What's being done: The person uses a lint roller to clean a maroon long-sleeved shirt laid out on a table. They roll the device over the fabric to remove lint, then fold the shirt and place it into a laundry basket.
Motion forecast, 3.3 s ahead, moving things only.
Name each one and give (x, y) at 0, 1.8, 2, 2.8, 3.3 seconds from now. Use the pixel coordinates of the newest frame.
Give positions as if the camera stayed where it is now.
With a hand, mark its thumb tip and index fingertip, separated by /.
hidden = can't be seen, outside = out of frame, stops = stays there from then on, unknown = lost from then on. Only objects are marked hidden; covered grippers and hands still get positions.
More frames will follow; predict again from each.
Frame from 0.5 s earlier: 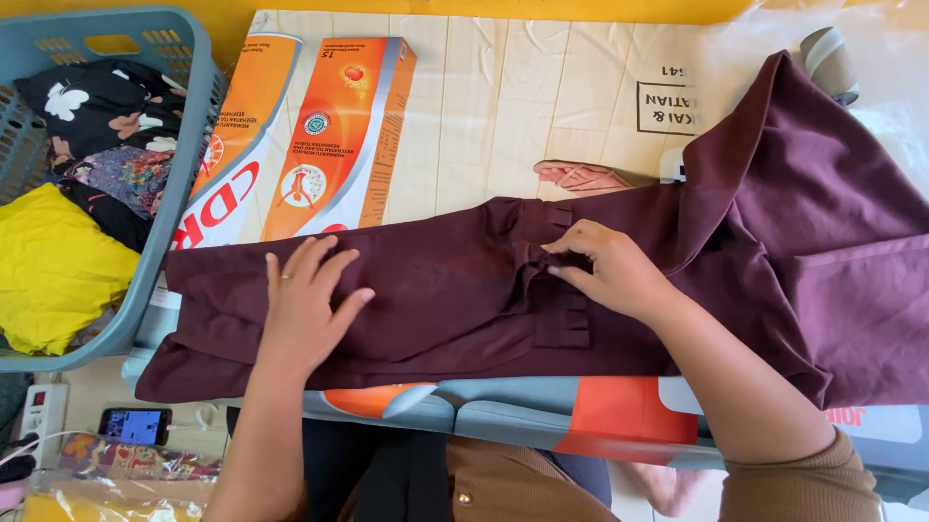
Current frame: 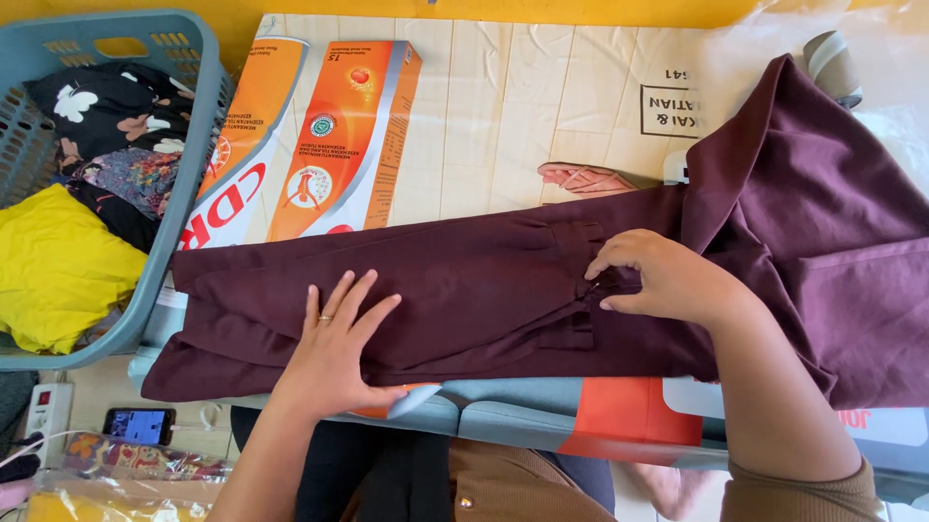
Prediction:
maroon long-sleeved shirt: (631, 304) (509, 291) (521, 293) (522, 305) (525, 310)
left hand: (398, 392)/(396, 296) (393, 306)/(369, 245) (389, 304)/(367, 245) (394, 288)/(403, 283) (420, 325)/(426, 280)

